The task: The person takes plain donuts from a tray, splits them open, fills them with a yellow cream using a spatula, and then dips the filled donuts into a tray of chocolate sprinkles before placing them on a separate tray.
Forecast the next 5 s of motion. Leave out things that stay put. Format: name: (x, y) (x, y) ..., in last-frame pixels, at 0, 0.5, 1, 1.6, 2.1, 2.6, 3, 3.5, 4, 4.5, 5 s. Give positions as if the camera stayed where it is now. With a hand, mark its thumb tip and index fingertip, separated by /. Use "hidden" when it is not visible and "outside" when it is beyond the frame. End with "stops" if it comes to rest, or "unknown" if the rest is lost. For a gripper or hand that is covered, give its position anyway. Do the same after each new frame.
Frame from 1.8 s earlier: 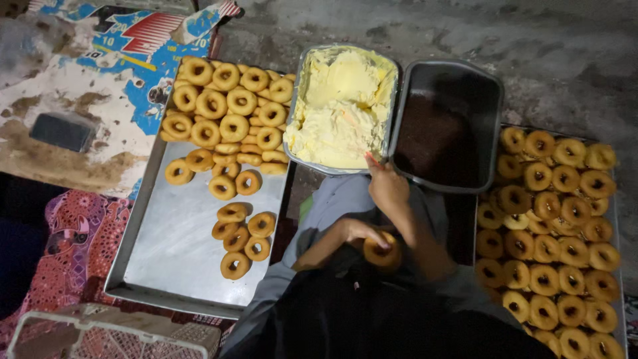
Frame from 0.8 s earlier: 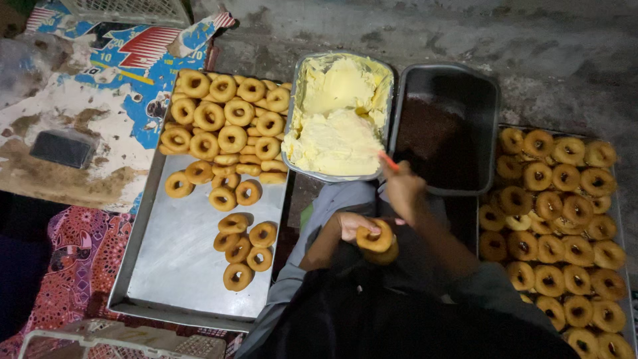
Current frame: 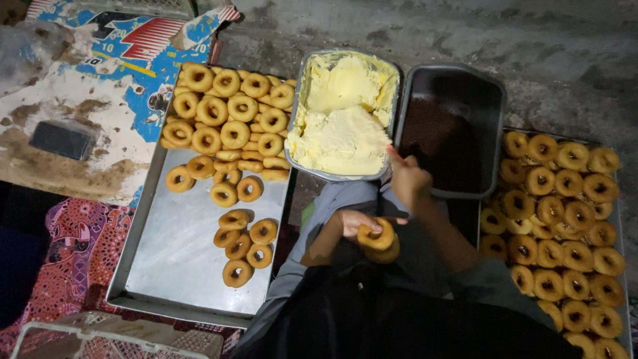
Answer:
orange spatula: (388, 149) (347, 144) (295, 88) (304, 102) stops
golden ring donut: (375, 234) (373, 235) (373, 230) (372, 231) (373, 205) (384, 232) (442, 242) (401, 194) (312, 150) (307, 167) (316, 174)
golden ring donut: (383, 251) (382, 252) (383, 242) (382, 249) (354, 214) (326, 197) (334, 186) (360, 189) (308, 177) stops
left hand: (379, 231)/(402, 224) (379, 232)/(402, 225) (378, 229)/(399, 224) (376, 229)/(394, 224) (339, 197)/(352, 199) (304, 192)/(321, 185) (345, 195)/(339, 188) (348, 185)/(361, 175) (287, 177)/(300, 166) (288, 175)/(303, 161) (288, 174)/(306, 162)
right hand: (398, 170)/(389, 147) (359, 158)/(347, 146) (295, 83)/(292, 78) (342, 158)/(348, 122) (371, 222)/(381, 185) (378, 241)/(368, 210) (432, 247)/(440, 227) (398, 197)/(403, 181) (317, 167)/(310, 158) (319, 180)/(312, 169) (324, 183)/(318, 175)

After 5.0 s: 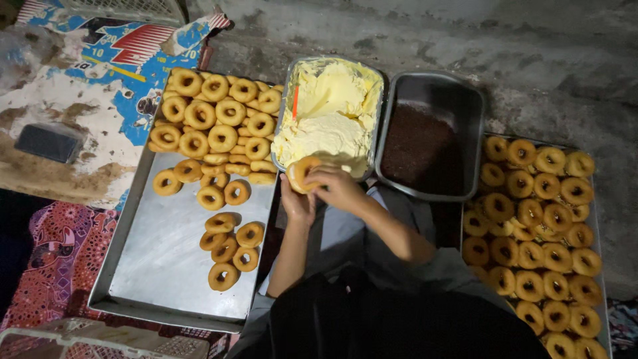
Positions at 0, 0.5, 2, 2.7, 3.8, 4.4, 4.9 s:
golden ring donut: (308, 173) (406, 161) (533, 197) (598, 232) (571, 224) stops
golden ring donut: (297, 179) (355, 183) (520, 209) hidden hidden hidden hidden
golden ring donut: (210, 197) (210, 197) (210, 197) (210, 197) (225, 191) (318, 217) (295, 204)
golden ring donut: (237, 191) (237, 191) (237, 191) (237, 191) (245, 187) (354, 186) (307, 180)
left hand: (280, 175)/(298, 164) (342, 179)/(353, 172) (439, 171)/(426, 151) (220, 240)/(207, 239) (255, 195)/(240, 184) (304, 213)/(302, 195) (275, 191)/(295, 192)
right hand: (316, 184)/(310, 176) (404, 167)/(408, 158) (536, 206)/(527, 201) (607, 218)/(601, 219) (454, 214)/(459, 209) (356, 189)/(363, 181) (309, 192)/(306, 182)

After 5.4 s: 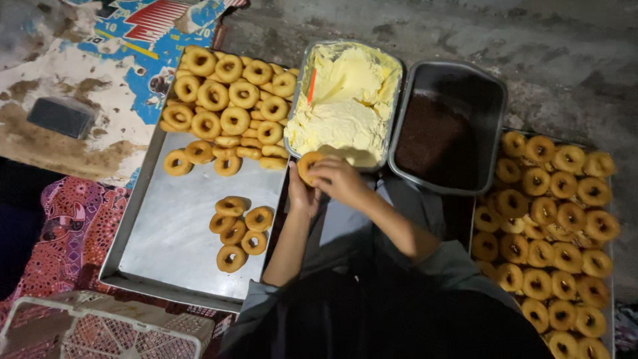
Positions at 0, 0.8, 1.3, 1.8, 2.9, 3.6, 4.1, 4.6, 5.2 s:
golden ring donut: (307, 175) (317, 175) (326, 181) (359, 176) (433, 155) (497, 210) hidden hidden hidden
golden ring donut: (313, 166) (351, 133) (337, 169) (383, 165) (471, 151) (498, 199) (514, 242) stops
golden ring donut: (230, 206) (230, 206) (230, 206) (230, 206) (230, 206) (230, 206) (230, 206) (230, 206) (267, 187)
golden ring donut: (222, 222) (222, 222) (222, 222) (222, 222) (222, 222) (222, 222) (222, 222) (221, 221) (264, 197)
left hand: (290, 165)/(311, 159) (300, 168)/(316, 163) (312, 168)/(325, 161) (343, 174)/(352, 167) (419, 151)/(429, 151) (436, 157)/(430, 147) (333, 182)/(333, 176) (227, 210)/(207, 208) (280, 201)/(282, 202)
right hand: (318, 181)/(314, 174) (343, 141)/(341, 135) (340, 183)/(336, 175) (380, 179)/(382, 168) (464, 163)/(471, 153) (510, 206)/(503, 196) (523, 246)/(516, 239) (523, 244)/(530, 251) (453, 213)/(464, 204)

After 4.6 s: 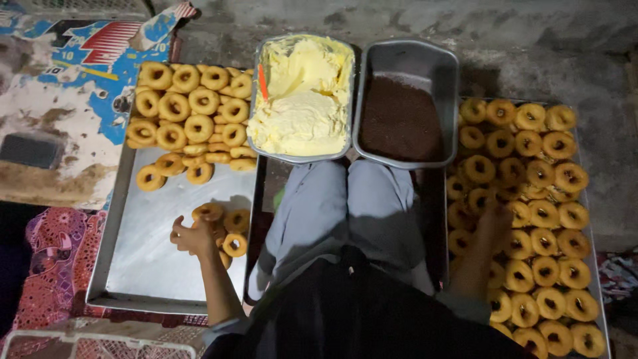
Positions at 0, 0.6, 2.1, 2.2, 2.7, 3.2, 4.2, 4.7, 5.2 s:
golden ring donut: (207, 213) (238, 190) (274, 145) (289, 128) (279, 134) (280, 146) (302, 115) (359, 132) (419, 140)
golden ring donut: (202, 230) (237, 199) (277, 158) (282, 158) (277, 154) (277, 155) (279, 159) (329, 160) (375, 142)
left hand: (201, 217)/(182, 218) (249, 199)/(252, 200) (257, 150)/(274, 142) (260, 154)/(273, 145) (258, 150)/(268, 140) (255, 155)/(269, 143) (256, 162)/(269, 149) (312, 155)/(326, 148) (378, 152)/(384, 147)
right hand: (490, 200)/(500, 206) (414, 181)/(424, 170) (282, 160)/(274, 146) (288, 141)/(284, 129) (280, 148)/(278, 135) (284, 160)/(280, 148) (303, 129)/(300, 119) (361, 141)/(365, 129) (430, 147)/(424, 140)

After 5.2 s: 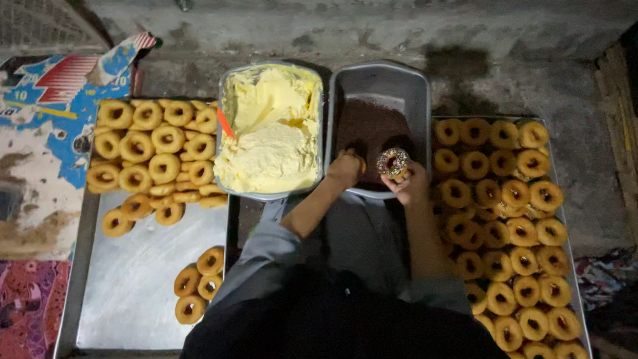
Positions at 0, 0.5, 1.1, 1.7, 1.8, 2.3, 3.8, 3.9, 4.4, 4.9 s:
golden ring donut: (394, 163) (372, 149) (490, 199) (492, 219) (487, 214) stops
golden ring donut: (354, 161) (359, 156) (486, 208) hidden hidden hidden hidden hidden hidden hidden
golden ring donut: (187, 281) (187, 281) (187, 281) (187, 281) (187, 281) (196, 277) (245, 231) (246, 229) (256, 219) (248, 195)
golden ring donut: (210, 261) (210, 261) (210, 261) (210, 261) (210, 261) (215, 253) (288, 231) (294, 221) (259, 208) (246, 184)
left hand: (356, 173)/(362, 167) (350, 157)/(360, 155) (342, 179)/(347, 170) (174, 269)/(175, 264) (169, 271)/(165, 271) (224, 263)/(207, 243) (231, 233)/(251, 224) (229, 230)/(251, 221) (239, 214)/(258, 203) (232, 190)/(246, 179)
right hand: (407, 165)/(401, 158) (371, 163)/(373, 151) (489, 203)/(484, 195) (497, 217)/(510, 216) (496, 220)/(512, 219) (405, 216)/(420, 205) (299, 220)/(300, 214) (309, 214)/(309, 205) (271, 217)/(267, 204) (257, 190)/(251, 177)

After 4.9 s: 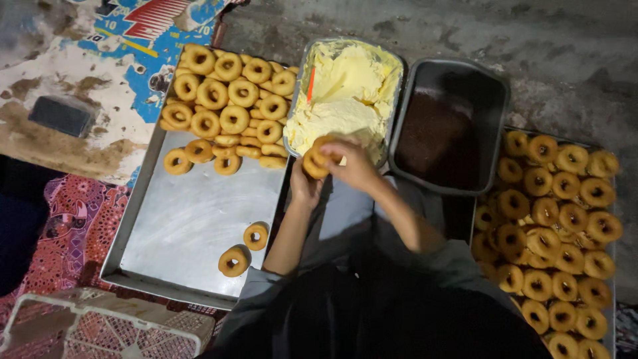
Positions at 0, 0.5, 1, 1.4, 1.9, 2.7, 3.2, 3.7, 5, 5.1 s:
golden ring donut: (315, 165) (315, 160) (317, 159) (319, 165) (334, 165) (427, 145) (424, 157) (557, 225) hidden hidden
golden ring donut: (327, 152) (326, 147) (328, 150) (330, 149) (349, 156) (463, 172) (456, 141) (562, 216) hidden hidden
golden ring donut: (256, 236) (256, 236) (256, 236) (256, 236) (256, 236) (256, 236) (256, 236) (256, 236) (284, 191) (281, 185)
left hand: (299, 157)/(313, 150) (297, 157)/(313, 148) (306, 161)/(317, 151) (305, 165)/(317, 155) (323, 168)/(332, 159) (420, 150)/(417, 150) (416, 152)/(427, 150) (422, 160)/(428, 157) (288, 203)/(278, 191) (289, 192)/(277, 181)
right hand: (329, 161)/(326, 148) (329, 160)/(328, 146) (331, 164)/(330, 149) (333, 163)/(331, 149) (351, 170)/(349, 158) (476, 177)/(471, 170) (450, 155)/(456, 144) (575, 226)/(572, 217) (502, 241)/(517, 239) (465, 230)/(478, 224)

